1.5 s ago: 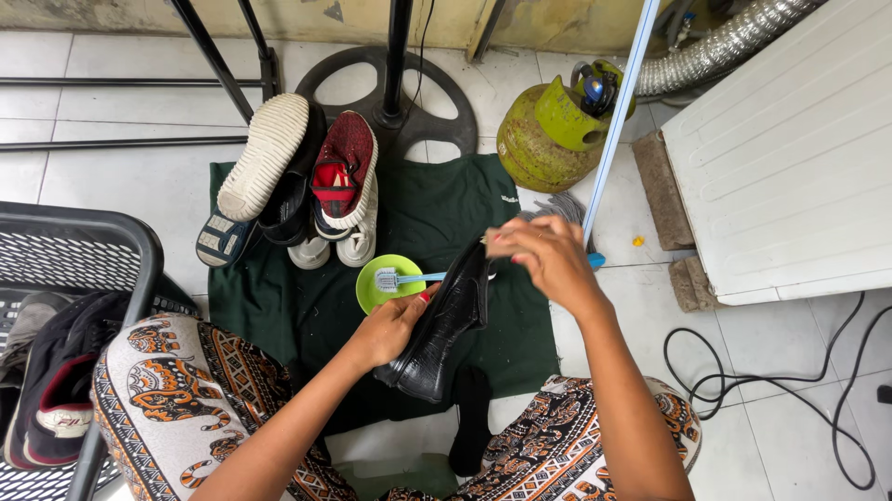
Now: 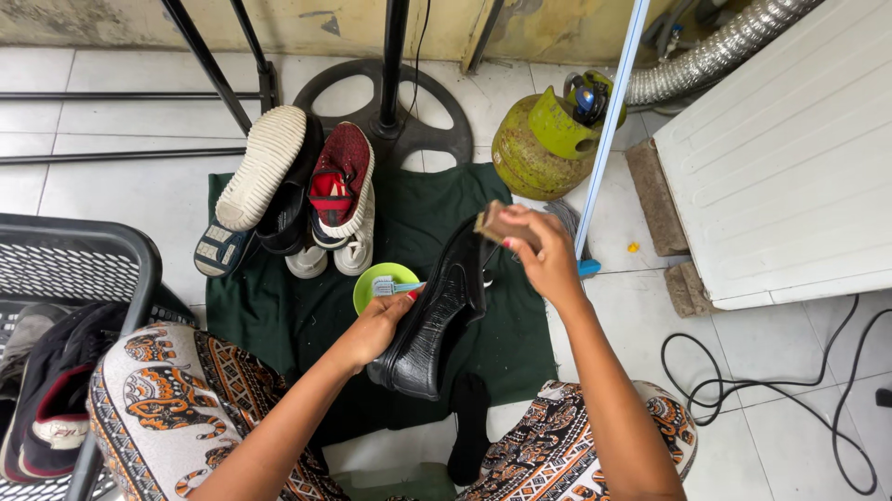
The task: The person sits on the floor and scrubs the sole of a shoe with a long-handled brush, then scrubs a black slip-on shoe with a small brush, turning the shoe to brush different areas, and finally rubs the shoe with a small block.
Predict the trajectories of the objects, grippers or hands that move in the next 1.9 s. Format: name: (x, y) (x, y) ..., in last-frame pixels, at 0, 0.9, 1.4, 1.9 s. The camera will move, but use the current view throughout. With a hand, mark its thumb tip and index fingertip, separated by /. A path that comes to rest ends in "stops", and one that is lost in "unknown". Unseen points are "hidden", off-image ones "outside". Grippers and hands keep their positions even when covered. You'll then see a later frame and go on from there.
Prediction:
black slip-on shoe: (438, 312) (433, 287) (430, 285) (413, 269)
small wooden shoe brush: (505, 227) (491, 225) (501, 214) (462, 245)
left hand: (407, 299)/(426, 303) (397, 285)/(418, 298) (393, 286)/(413, 295) (381, 274)/(428, 289)
right hand: (498, 244)/(492, 221) (498, 243)/(502, 218) (507, 232)/(514, 207) (480, 266)/(481, 240)

